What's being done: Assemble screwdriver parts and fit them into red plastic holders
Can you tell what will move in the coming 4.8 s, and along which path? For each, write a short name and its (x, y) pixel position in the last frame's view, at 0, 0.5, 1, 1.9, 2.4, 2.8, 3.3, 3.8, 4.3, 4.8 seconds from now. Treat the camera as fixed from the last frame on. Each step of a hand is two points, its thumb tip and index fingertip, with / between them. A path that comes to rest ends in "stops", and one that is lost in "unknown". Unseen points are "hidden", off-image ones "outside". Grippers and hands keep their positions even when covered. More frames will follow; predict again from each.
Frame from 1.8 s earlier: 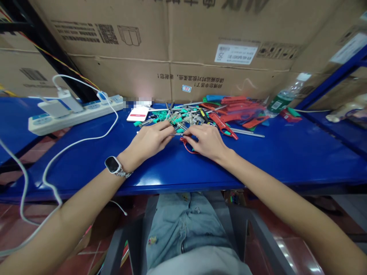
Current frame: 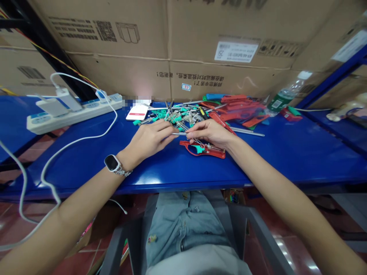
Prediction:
long silver metal tube: (163, 133) (164, 135) (163, 133) (163, 132) (163, 130) (163, 134) (160, 135) (162, 138) (158, 142) (155, 140)
red holder half with green trigger: (203, 150) (203, 150) (203, 150) (203, 150) (203, 150) (203, 150) (201, 153) (201, 153) (199, 143) (197, 139)
right hand: (186, 137)/(186, 134) (186, 138)/(188, 133) (187, 134)/(188, 130) (186, 140)/(188, 139) (184, 138)/(188, 138) (184, 137)/(187, 140) (181, 135)/(186, 139) (188, 142)/(189, 134) (193, 147)/(189, 142) (192, 145)/(186, 137)

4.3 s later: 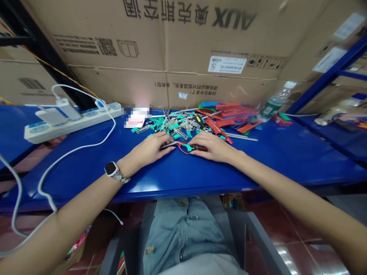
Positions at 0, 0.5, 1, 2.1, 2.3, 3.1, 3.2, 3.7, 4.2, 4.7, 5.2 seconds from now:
long silver metal tube: (156, 149) (153, 147) (154, 158) (157, 161) (157, 162) (158, 151) (157, 150) stops
left hand: (175, 147)/(173, 147) (179, 144)/(180, 144) (178, 146)/(181, 147) (177, 144)/(176, 146) (177, 144)/(176, 147) (179, 150)/(179, 153) (178, 149)/(178, 152) (177, 150)/(181, 152) (178, 152)/(181, 153) (188, 153)/(191, 152) (190, 153)/(190, 152)
right hand: (191, 153)/(186, 148) (189, 151)/(184, 143) (183, 149)/(182, 144) (187, 147)/(187, 148) (186, 147)/(187, 148) (186, 147)/(187, 146) (186, 146)/(187, 146) (184, 145)/(188, 139) (198, 146)/(196, 144) (201, 149)/(195, 147) (200, 148)/(200, 149)

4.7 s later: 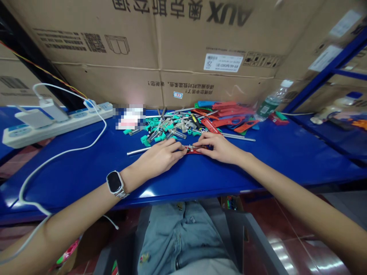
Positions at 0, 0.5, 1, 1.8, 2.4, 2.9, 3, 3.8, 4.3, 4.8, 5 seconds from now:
left hand: (184, 156)/(186, 154) (186, 155)/(186, 154) (185, 155)/(186, 154) (182, 155)/(187, 149) (182, 146)/(181, 147) (187, 147)/(180, 148) (186, 146)/(180, 147) (174, 146)/(176, 149) (172, 149)/(173, 152) (169, 157)/(173, 152) (165, 151)/(173, 150)
right hand: (197, 150)/(191, 148) (196, 149)/(196, 151) (191, 144)/(193, 146) (192, 144)/(194, 148) (192, 145)/(193, 148) (192, 145)/(193, 148) (192, 145)/(193, 148) (191, 145)/(194, 149) (191, 145)/(193, 148) (191, 146)/(191, 148) (188, 148)/(188, 147)

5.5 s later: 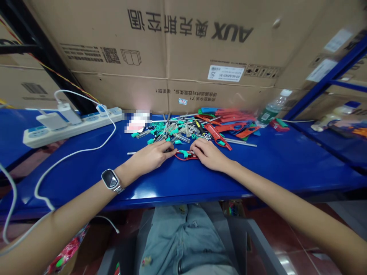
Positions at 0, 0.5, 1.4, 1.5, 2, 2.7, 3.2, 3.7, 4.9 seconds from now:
long silver metal tube: (151, 153) (152, 153) (149, 155) (149, 155) (149, 155) (149, 155) hidden hidden (143, 154)
left hand: (174, 155)/(178, 153) (177, 155)/(178, 154) (188, 159)/(183, 152) (187, 155)/(184, 153) (180, 151)/(181, 149) (180, 150)/(178, 150) (181, 150)/(182, 151) (185, 153)/(181, 155) (165, 154)/(165, 154)

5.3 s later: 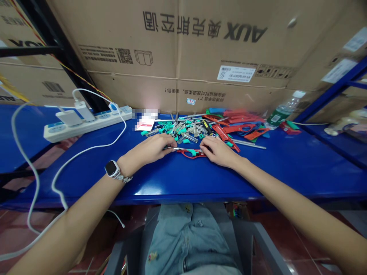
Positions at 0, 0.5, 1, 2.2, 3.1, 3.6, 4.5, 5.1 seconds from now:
long silver metal tube: (153, 150) (154, 150) (155, 152) (154, 152) (161, 150) stops
left hand: (175, 148)/(175, 150) (178, 150)/(180, 152) (182, 153)/(183, 151) (175, 153)/(181, 150) (177, 130)/(181, 132) (162, 125)/(164, 126) (176, 133)/(176, 136) (193, 133)/(192, 136)
right hand: (201, 147)/(202, 151) (200, 147)/(202, 151) (200, 146)/(202, 151) (201, 146)/(202, 151) (201, 134)/(203, 140) (190, 131)/(192, 136) (209, 133)/(208, 136) (211, 134)/(209, 136)

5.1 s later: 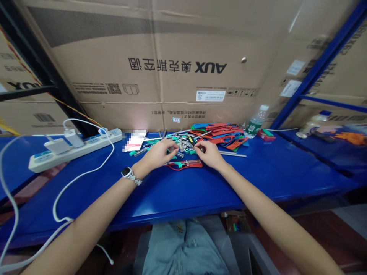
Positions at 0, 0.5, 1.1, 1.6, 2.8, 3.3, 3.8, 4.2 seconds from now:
red plastic cover half: (206, 145) (210, 147) (209, 148) (209, 151) (178, 150) (181, 160) (182, 160) (180, 162)
left hand: (178, 149)/(178, 152) (200, 140)/(201, 141) (194, 144)/(194, 146) (194, 146)/(194, 149) (178, 148)/(174, 158) (168, 166)/(166, 161) (169, 166)/(169, 165) (167, 167)/(169, 167)
right hand: (196, 149)/(194, 151) (219, 146)/(213, 144) (217, 144)/(214, 142) (210, 148)/(211, 152) (180, 157)/(174, 148) (181, 168)/(180, 160) (181, 166)/(180, 159) (181, 169)/(181, 161)

